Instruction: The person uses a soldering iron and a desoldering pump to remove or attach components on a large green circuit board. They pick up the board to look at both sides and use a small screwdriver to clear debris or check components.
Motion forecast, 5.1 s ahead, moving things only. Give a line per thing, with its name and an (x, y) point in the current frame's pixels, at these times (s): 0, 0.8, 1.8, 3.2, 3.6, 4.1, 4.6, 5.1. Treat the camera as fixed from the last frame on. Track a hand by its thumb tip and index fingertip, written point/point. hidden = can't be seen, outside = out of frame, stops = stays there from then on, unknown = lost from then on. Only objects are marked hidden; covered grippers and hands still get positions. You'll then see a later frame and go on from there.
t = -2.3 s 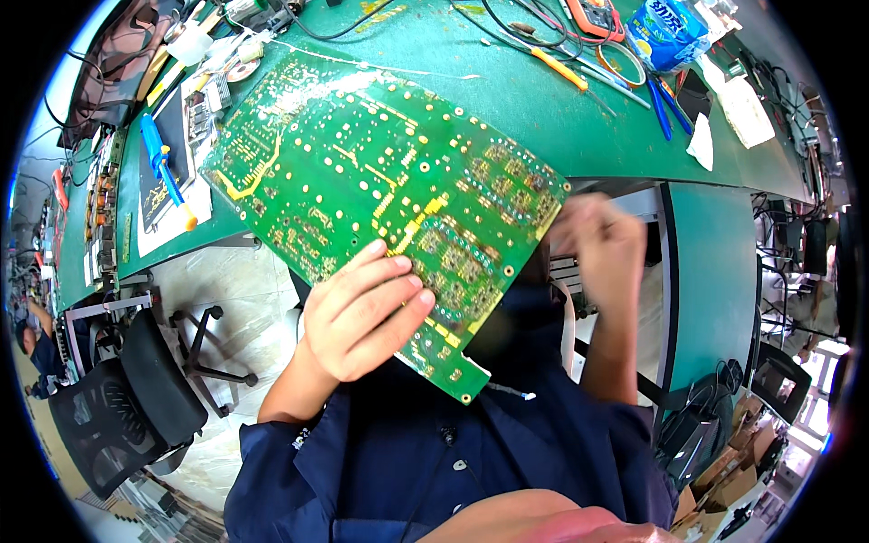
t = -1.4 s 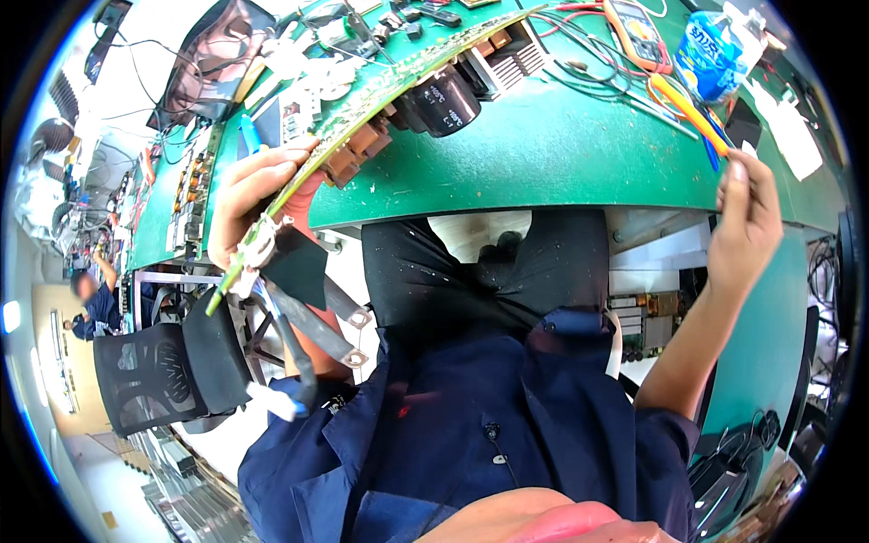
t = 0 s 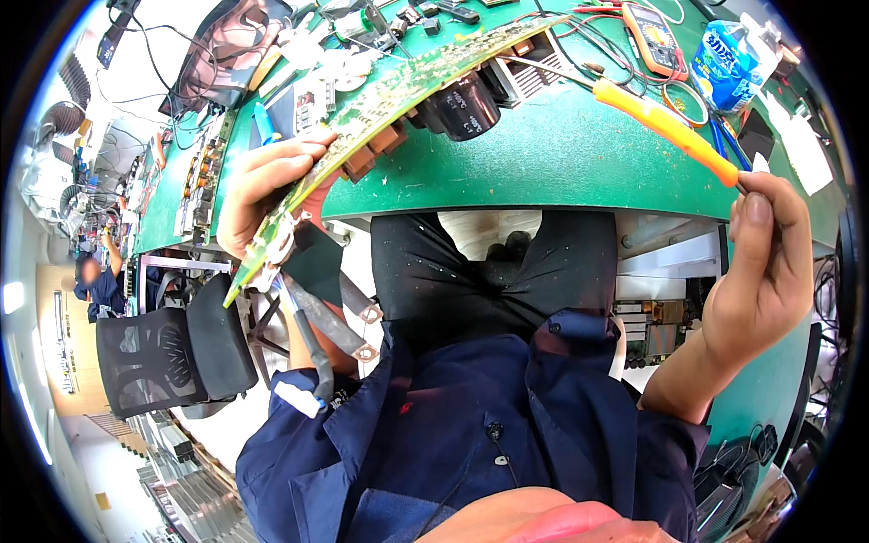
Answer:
orange-handled screwdriver: (654, 121) (661, 118) (680, 125) (620, 122) (667, 113) (653, 120) (657, 118) (656, 132)
left hand: (325, 168)/(289, 160) (326, 172)/(298, 163) (335, 184)/(311, 170) (303, 175)/(272, 159) (308, 192)/(270, 164) (311, 203)/(281, 173) stops
right hand: (755, 191)/(746, 172) (765, 179)/(754, 156) (785, 161)/(773, 139) (711, 231)/(656, 128) (763, 249)/(720, 126) (761, 226)/(700, 125) (767, 205)/(702, 116) (772, 197)/(713, 116)

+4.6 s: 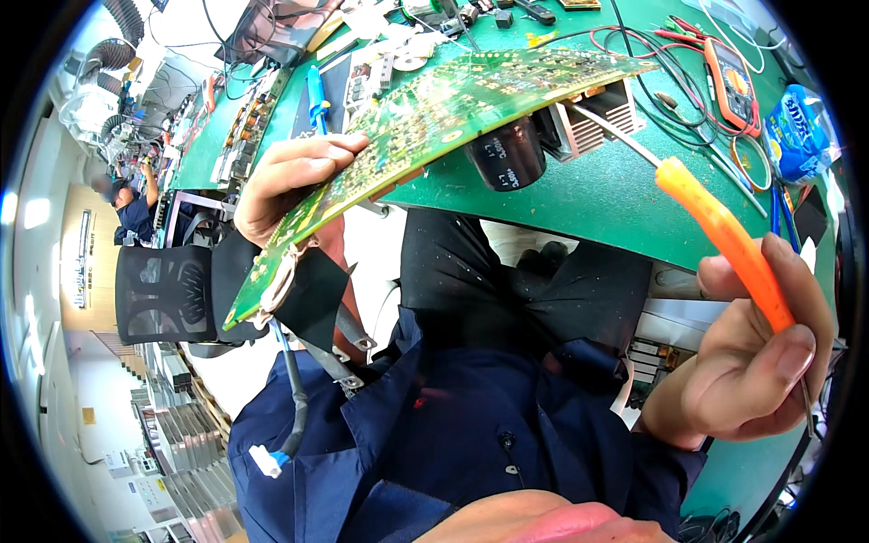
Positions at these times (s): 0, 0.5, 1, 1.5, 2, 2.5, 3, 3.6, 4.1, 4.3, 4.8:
large green circuit board: (432, 119) (433, 125) (439, 130) (441, 132) (449, 129) (439, 124) (447, 133) (512, 229) (526, 216) stops
orange-handled screwdriver: (720, 225) (722, 226) (752, 173) (762, 150) (750, 127) (730, 72) (728, 99) (697, 328) (715, 292) (715, 300) (722, 293)
left hand: (336, 201)/(321, 166) (343, 202)/(323, 166) (351, 197)/(333, 166) (350, 196)/(341, 172) (388, 190)/(364, 162) (390, 184)/(359, 156) (391, 205)/(367, 169) (503, 291)/(507, 272) (520, 284)/(535, 269) stops

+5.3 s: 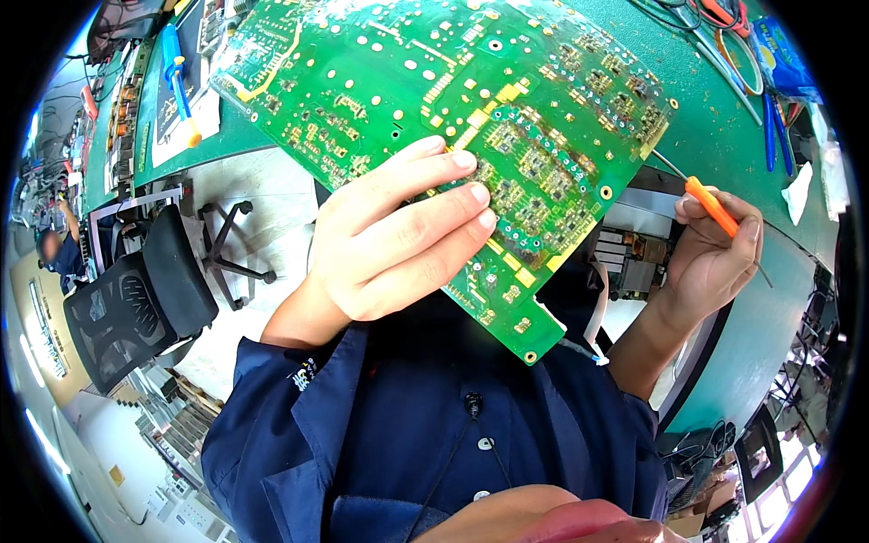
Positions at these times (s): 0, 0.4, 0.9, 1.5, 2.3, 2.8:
large green circuit board: (445, 119) (438, 111) (466, 90) (455, 36) (436, 76) (446, 99)
orange-handled screwdriver: (711, 208) (705, 226) (694, 117) (735, 118) stops
left hand: (464, 232)/(479, 208) (466, 235)/(483, 208) (490, 179)/(507, 153) (473, 167)/(485, 139) (481, 236)/(491, 207) (479, 268)/(480, 248)
right hand: (753, 225)/(720, 194) (742, 240)/(718, 214) (648, 152)/(700, 98) (667, 91)/(681, 76) (667, 137)/(653, 100) (648, 162)/(648, 116)

